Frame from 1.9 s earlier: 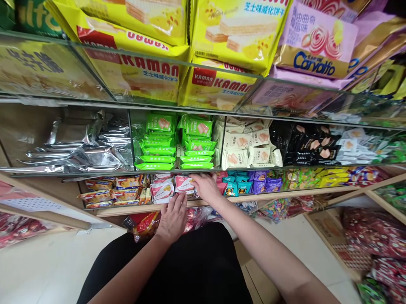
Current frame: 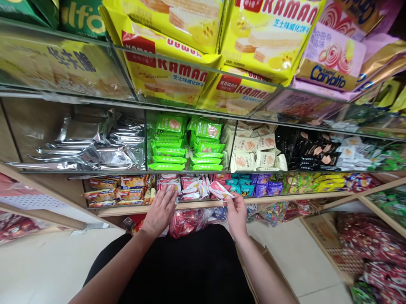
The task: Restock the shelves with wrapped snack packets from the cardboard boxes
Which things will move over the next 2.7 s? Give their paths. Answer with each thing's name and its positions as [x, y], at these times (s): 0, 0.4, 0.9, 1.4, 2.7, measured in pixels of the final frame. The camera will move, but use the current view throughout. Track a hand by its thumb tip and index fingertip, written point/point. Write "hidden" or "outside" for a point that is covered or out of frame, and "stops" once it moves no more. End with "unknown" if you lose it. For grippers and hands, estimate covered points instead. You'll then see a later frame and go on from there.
pink and white snack packet: [220, 191] [196, 184] [174, 180] [169, 180] [169, 179]
left hand: [173, 205]/[178, 192] [172, 206]/[175, 194] [169, 203]/[172, 192] [166, 204]/[170, 191] [165, 201]/[166, 182]
right hand: [228, 196]/[228, 194] [203, 181]/[207, 176] [184, 175]/[186, 177] [181, 175]/[181, 175] [174, 202]/[176, 181]

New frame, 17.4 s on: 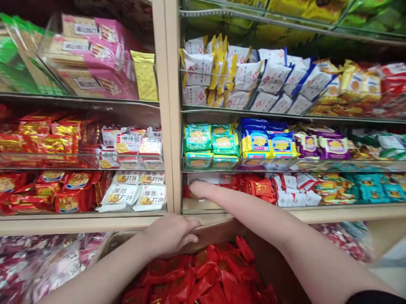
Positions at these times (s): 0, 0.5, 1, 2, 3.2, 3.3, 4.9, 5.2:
cardboard box of red packets: [200, 269] [196, 243] stops
red snack packet with gold lettering: [187, 191] [191, 194] [199, 186] [199, 188] [216, 253] [213, 252] [194, 195] [193, 195]
red snack packet with gold lettering: [215, 188] [215, 186] [214, 185] [213, 201] stops
left hand: [197, 235]/[196, 231] [194, 202]/[196, 204] [204, 184]/[201, 181] [197, 184]/[194, 179] [206, 243]/[204, 252] [205, 243]/[203, 251] [178, 228]/[188, 210] [178, 227]/[187, 209]
right hand: [195, 193]/[191, 192] [192, 198]/[191, 193] [209, 183]/[208, 180] [213, 201]/[208, 197] [223, 227]/[230, 238] [222, 230]/[227, 234] [198, 201]/[195, 192] unknown

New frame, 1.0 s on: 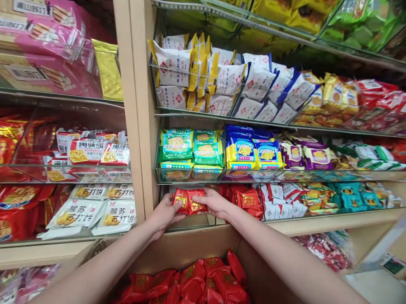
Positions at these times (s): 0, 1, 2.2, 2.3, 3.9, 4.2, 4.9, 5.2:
red snack packet with gold lettering: [181, 201] [182, 203] [190, 293] [187, 292] [176, 208] [175, 208] stops
red snack packet with gold lettering: [197, 201] [197, 218] stops
left hand: [185, 200]/[182, 196] [178, 199]/[175, 193] [177, 287]/[174, 300] [177, 288]/[174, 298] [149, 260]/[164, 234] [149, 258]/[163, 233] [148, 260]/[165, 235] [146, 260]/[164, 235]
right hand: [190, 200]/[191, 195] [197, 218]/[192, 213] [202, 261]/[210, 276] [199, 267]/[206, 270] [181, 217]/[178, 206] unknown

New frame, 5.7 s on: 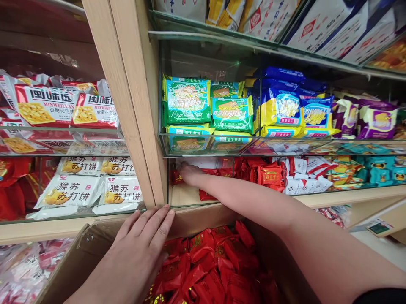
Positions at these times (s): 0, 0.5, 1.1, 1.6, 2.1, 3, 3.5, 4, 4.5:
red snack packet with gold lettering: [177, 177] [178, 181] [179, 185] [175, 182] [175, 179] [186, 181] stops
red snack packet with gold lettering: [207, 195] [207, 195] [207, 195] [207, 195] [207, 195] [208, 195] [206, 192] [221, 196] [231, 217]
left hand: [157, 242]/[175, 214] [159, 242]/[175, 214] [161, 241]/[174, 214] [163, 240]/[175, 214] [162, 243]/[175, 215] [170, 243]/[177, 213] [207, 186]/[202, 174] [213, 190]/[201, 183] [200, 194]/[195, 200]
right hand: [183, 172]/[181, 173] [183, 174]/[181, 176] [185, 192]/[182, 183] [180, 181]/[176, 176] [180, 180]/[179, 175] [211, 199]/[206, 191] [212, 199]/[207, 192] [228, 164]/[218, 175] [232, 175]/[238, 195]

